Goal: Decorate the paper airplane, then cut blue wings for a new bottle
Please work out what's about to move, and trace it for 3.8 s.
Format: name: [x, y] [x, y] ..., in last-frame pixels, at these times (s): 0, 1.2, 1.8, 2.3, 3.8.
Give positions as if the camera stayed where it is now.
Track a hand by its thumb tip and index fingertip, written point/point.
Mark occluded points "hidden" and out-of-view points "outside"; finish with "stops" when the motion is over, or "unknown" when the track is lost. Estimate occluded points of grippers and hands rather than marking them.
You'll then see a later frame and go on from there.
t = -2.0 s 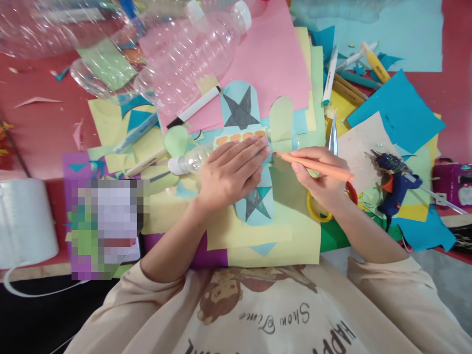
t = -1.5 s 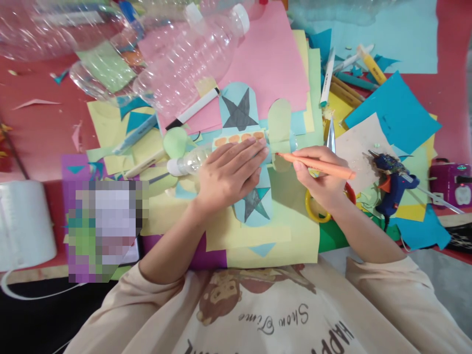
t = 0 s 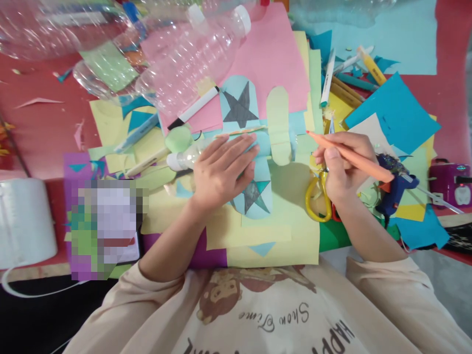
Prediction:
orange marker: [350, 156] [319, 171] [312, 176] [328, 173] [317, 174]
left hand: [251, 163]/[262, 152] [250, 161]/[259, 149] [249, 162]/[260, 149] [252, 164]/[260, 153] [253, 168]/[261, 165]
right hand: [326, 151]/[323, 141] [301, 164]/[295, 159] [296, 169]/[289, 168] [312, 164]/[301, 163] [299, 167]/[292, 171]

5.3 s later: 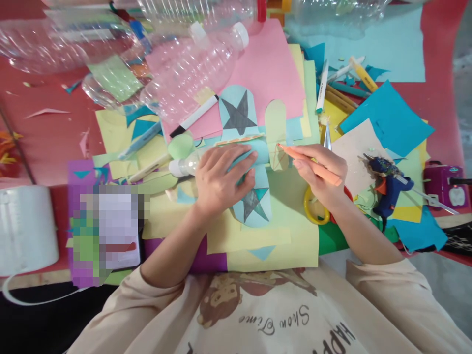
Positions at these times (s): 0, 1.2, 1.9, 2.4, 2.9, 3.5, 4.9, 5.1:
orange marker: [312, 165] [317, 171] [320, 175] [310, 177] [304, 178] [316, 181] [317, 172] [318, 174]
left hand: [248, 168]/[259, 159] [249, 166]/[258, 157] [248, 167]/[259, 154] [249, 167]/[257, 158] [251, 166]/[256, 161] [250, 167]/[257, 159] [253, 170]/[256, 168] [253, 170]/[256, 168]
right hand: [295, 163]/[288, 152] [302, 164]/[294, 164] [305, 165]/[298, 174] [295, 171]/[287, 167] [289, 174]/[283, 170] [301, 170]/[297, 181] [299, 166]/[291, 169] [300, 165]/[292, 171]

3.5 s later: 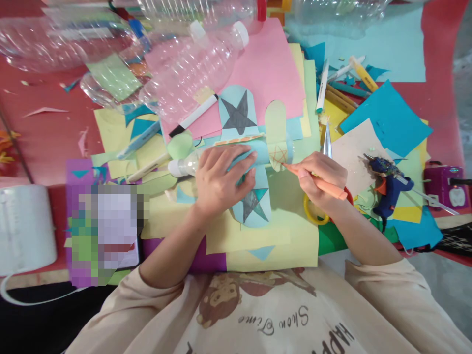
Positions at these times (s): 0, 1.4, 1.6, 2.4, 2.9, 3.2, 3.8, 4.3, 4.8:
orange marker: [316, 181] [317, 172] [317, 174] [319, 173] [319, 173] [320, 173] [317, 172] [319, 169] [313, 173]
right hand: [301, 169]/[296, 181] [299, 165]/[291, 169] [300, 165]/[292, 171] [301, 165]/[293, 170] [303, 164]/[294, 170] [303, 164]/[295, 169] [302, 163]/[293, 167] [302, 163]/[296, 160] [295, 167]/[288, 169]

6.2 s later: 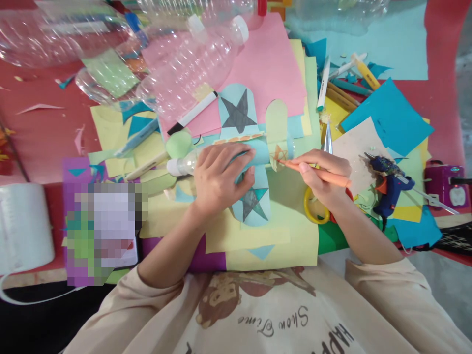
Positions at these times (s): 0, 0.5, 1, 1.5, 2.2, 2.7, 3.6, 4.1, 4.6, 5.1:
right hand: [299, 164]/[292, 169] [300, 163]/[292, 170] [300, 163]/[294, 170] [303, 162]/[295, 169] [306, 160]/[298, 166] [304, 161]/[296, 164] [301, 165]/[292, 164] [291, 171]/[283, 168] stops

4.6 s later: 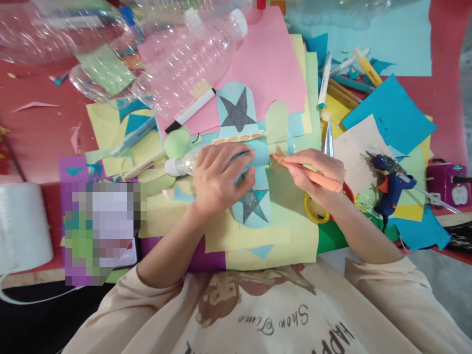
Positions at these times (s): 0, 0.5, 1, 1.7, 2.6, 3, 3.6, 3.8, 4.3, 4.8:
orange marker: [308, 172] [312, 174] [311, 173] [318, 171] [324, 171] [326, 169] [327, 168] [326, 169] [312, 168] [311, 170]
left hand: [249, 166]/[255, 160] [250, 165]/[255, 160] [250, 166]/[256, 160] [249, 165]/[253, 160] [249, 165]/[256, 158] [249, 165]/[255, 159] [248, 165]/[255, 159] [248, 165]/[255, 158] [247, 163]/[255, 147] [247, 162]/[254, 149]
right hand: [291, 170]/[284, 167] [293, 168]/[287, 167] [294, 170]/[287, 168] [303, 164]/[294, 165] [307, 160]/[299, 167] [310, 158]/[301, 165] [310, 159]/[302, 164] [310, 158]/[301, 164] [296, 165]/[289, 161] [294, 167]/[286, 166]

